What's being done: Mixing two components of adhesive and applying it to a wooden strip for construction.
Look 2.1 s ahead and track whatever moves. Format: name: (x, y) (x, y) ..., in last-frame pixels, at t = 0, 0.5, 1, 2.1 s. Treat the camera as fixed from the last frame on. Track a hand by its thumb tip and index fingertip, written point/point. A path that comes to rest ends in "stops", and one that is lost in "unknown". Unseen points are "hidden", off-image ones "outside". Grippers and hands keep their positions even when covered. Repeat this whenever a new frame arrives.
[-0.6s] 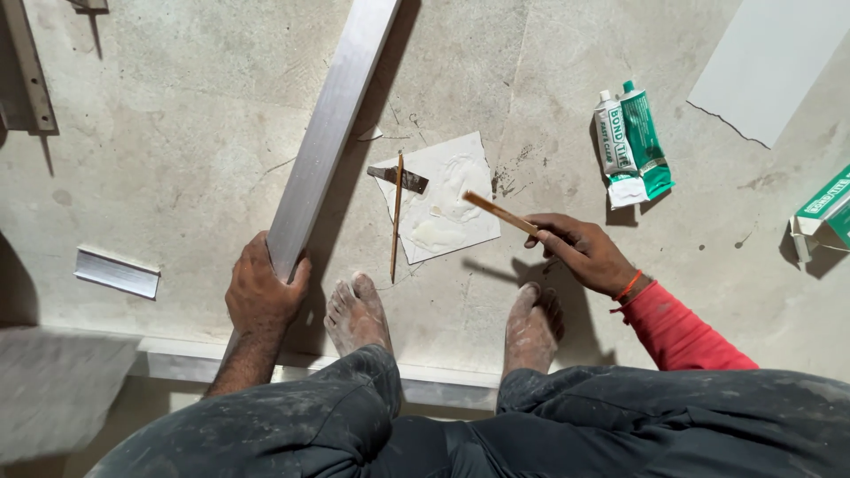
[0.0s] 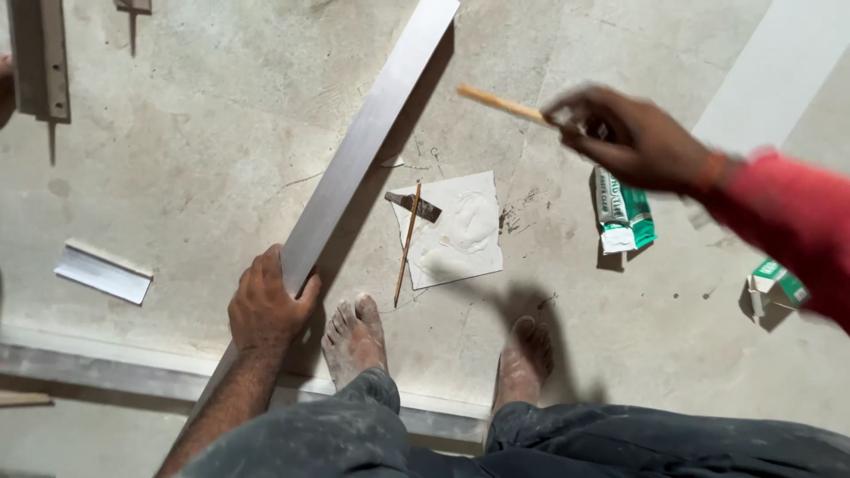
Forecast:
flat wooden applicator stick: (511, 106) (459, 68) (534, 230) (534, 258)
right hand: (562, 145)/(548, 119) (486, 99)/(479, 77) (575, 258)/(548, 231) (559, 285)/(543, 273)

